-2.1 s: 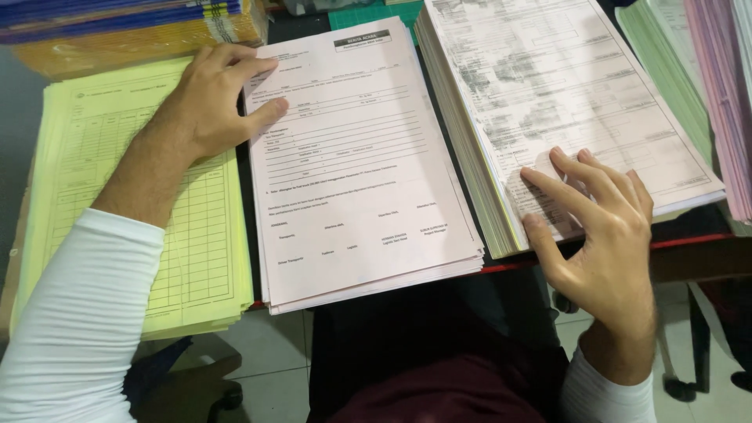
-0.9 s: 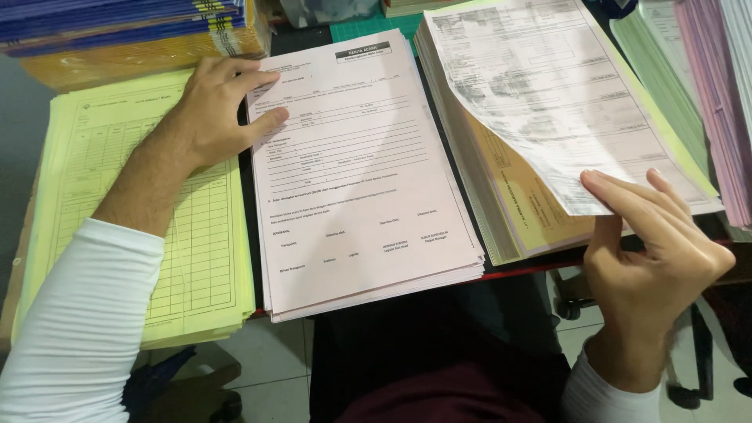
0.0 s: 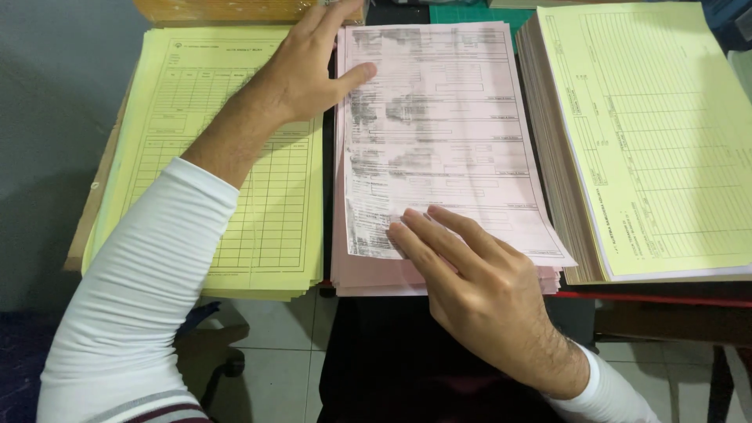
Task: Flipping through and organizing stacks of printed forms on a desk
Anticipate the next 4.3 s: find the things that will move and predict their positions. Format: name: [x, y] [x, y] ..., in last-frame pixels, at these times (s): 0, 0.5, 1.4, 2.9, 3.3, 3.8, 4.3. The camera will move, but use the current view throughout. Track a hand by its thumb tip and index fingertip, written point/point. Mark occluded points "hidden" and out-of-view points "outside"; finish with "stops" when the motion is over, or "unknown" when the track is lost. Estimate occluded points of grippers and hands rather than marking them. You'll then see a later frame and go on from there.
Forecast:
pink form with black smudges: [437, 139] [431, 148] [432, 143] [447, 126] stops
left hand: [371, 71]/[363, 5] [369, 86]/[367, 47] [385, 91]/[371, 44] [411, 155]/[410, 76] [408, 160]/[407, 71] [407, 169]/[409, 70] [408, 167]/[408, 70]
right hand: [437, 250]/[393, 228] [420, 283]/[434, 213] [484, 242]/[490, 189] [448, 165]/[422, 81] [482, 299]/[453, 187] [432, 181]/[423, 119] [459, 193]/[435, 100]

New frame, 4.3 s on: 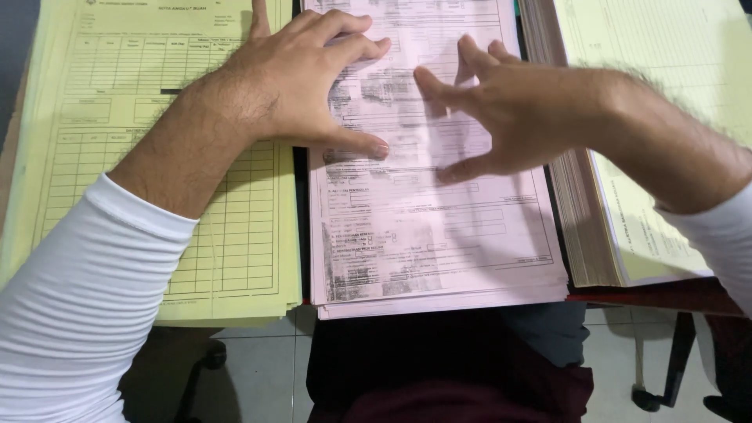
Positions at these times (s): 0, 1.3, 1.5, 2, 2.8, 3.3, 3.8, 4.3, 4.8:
yellow form with lined table: [670, 127] [670, 127] [670, 127] [670, 127] [663, 88] [553, 126] [341, 141] [131, 147] [150, 117]
left hand: [385, 159]/[382, 43] [570, 151]/[575, 56] [629, 218]/[640, 117] [597, 193]/[605, 125] [593, 66]/[628, 102] [648, 238]/[709, 250] [410, 226]/[393, 225] [18, 265]/[95, 241] [118, 270]/[154, 237]
right hand: [441, 186]/[413, 79] [616, 209]/[643, 147] [658, 190]/[669, 136] [674, 210]/[693, 164] [690, 228]/[711, 177] [656, 257]/[641, 243] [527, 202]/[511, 221] [639, 184]/[636, 170] unknown

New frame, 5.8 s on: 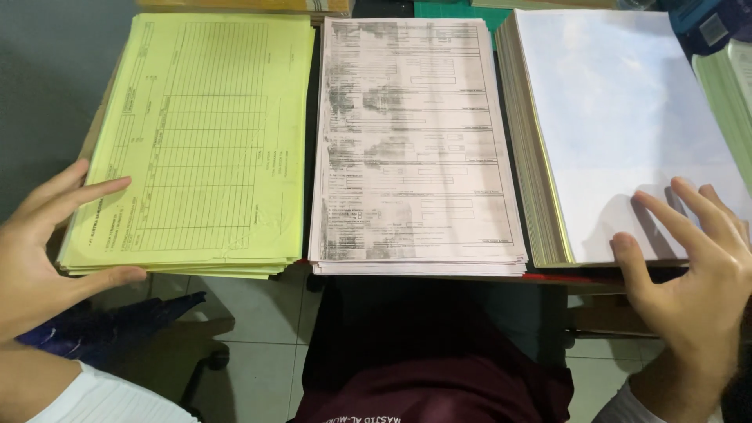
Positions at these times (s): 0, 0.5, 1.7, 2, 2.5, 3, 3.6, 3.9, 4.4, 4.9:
pink sheet with blue spot: [623, 129] [623, 129] [594, 118] [467, 126] [408, 138] [399, 137] [402, 137] [403, 134] [407, 133] [408, 129]
left hand: [138, 278]/[120, 181] [370, 334]/[384, 220] [318, 11]/[315, 17] [316, 4]/[326, 7] [351, 54]/[342, 21] [362, 60]/[344, 39] [369, 62]/[349, 31] [367, 59]/[345, 41] [375, 58]/[344, 46] [376, 65]/[345, 41]
right hand: [623, 231]/[642, 195] [591, 242]/[627, 193] [608, 219]/[589, 191] [484, 251]/[423, 203] [426, 260]/[419, 201] [569, 223]/[591, 176] [566, 222]/[592, 178] [570, 218]/[590, 178] [574, 217]/[591, 177] [568, 220]/[587, 174]

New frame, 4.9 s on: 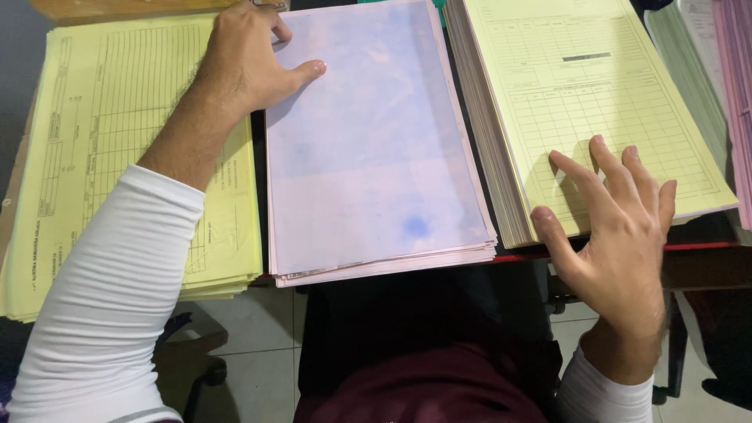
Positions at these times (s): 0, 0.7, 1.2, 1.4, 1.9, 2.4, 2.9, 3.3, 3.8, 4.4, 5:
yellow form with black bar: [587, 96] [586, 98] [508, 108] [438, 121] [162, 171] [60, 182] [98, 166] [89, 164] [138, 153] stops
left hand: [325, 67]/[288, 45] [316, 63]/[280, 44] [428, 199]/[450, 49] [459, 188]/[470, 191] [10, 272]/[61, 268] outside outside outside [193, 342]/[203, 250] [350, 45]/outside [375, 33]/outside
right hand: [538, 212]/[552, 161] [639, 196]/[621, 160] [559, 184]/[520, 190] [486, 190]/[466, 216] [346, 261]/[343, 240] [265, 280]/[256, 237] [263, 274]/[260, 235] [261, 280]/[259, 239] [432, 284]/[449, 251] [562, 218]/[577, 182] [545, 225]/[567, 172]

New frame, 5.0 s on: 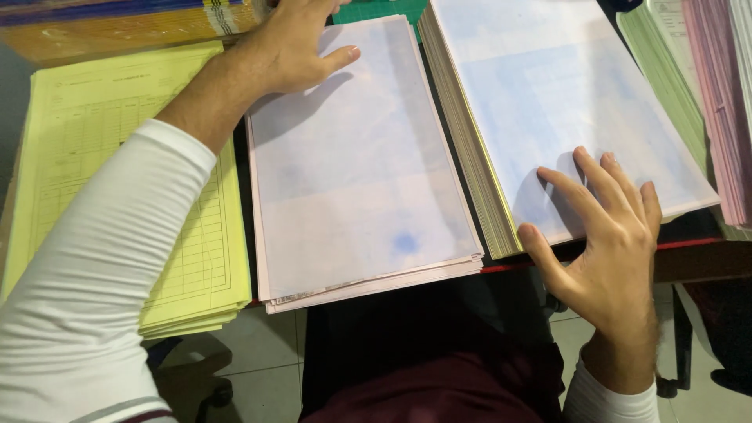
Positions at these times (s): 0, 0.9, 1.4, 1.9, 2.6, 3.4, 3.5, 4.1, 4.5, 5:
pink sheet with large blue patch: [562, 106] [562, 106] [562, 106] [574, 88] [454, 115] [373, 138] [367, 135] [378, 132] stops
left hand: [356, 55]/[349, 5] [282, 81]/[255, 33] [292, 74]/[270, 46] [291, 77]/[265, 50] [280, 63]/[258, 57] [292, 75]/[270, 44] [293, 75]/[271, 44] [283, 68]/[265, 35] [271, 68]/[253, 33] [265, 68]/[246, 33]
right hand: [523, 226]/[540, 176] [535, 211]/[548, 162] [536, 211]/[553, 159] [568, 187]/[574, 147] [468, 217]/[424, 212] [346, 279]/[321, 219] [353, 275]/[341, 222] [553, 206]/[563, 161] [543, 207]/[551, 167] [541, 204]/[543, 169]

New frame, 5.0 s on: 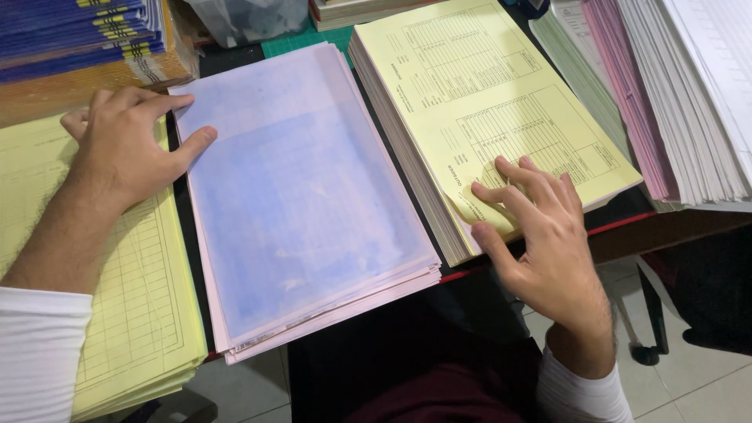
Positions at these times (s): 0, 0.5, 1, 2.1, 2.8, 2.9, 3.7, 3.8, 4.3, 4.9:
yellow form with two tables: [488, 106] [480, 131] [294, 196] [129, 245] [121, 246] [106, 246] stops
pink form with blue boxes: hidden [501, 114] [501, 114] [501, 114] [501, 114] [501, 114] [501, 114] [501, 114] [496, 103] [358, 164]
left hand: [212, 134]/[189, 102] [213, 119]/[184, 81] [303, 267]/[309, 269] outside/[53, 356] [61, 387]/[88, 317] [104, 366]/[115, 296] [515, 235]/[513, 147] [507, 229]/[507, 147] [464, 152]/[497, 128] [256, 195]/[293, 175]
right hand: [476, 226]/[473, 195] [529, 204]/[489, 195] [364, 259]/[343, 269] [349, 259]/[333, 236] [365, 273]/[354, 239] [376, 275]/[365, 242] [542, 211]/[541, 192] [539, 209]/[538, 190] [587, 210]/[577, 170] [487, 218]/[455, 216]

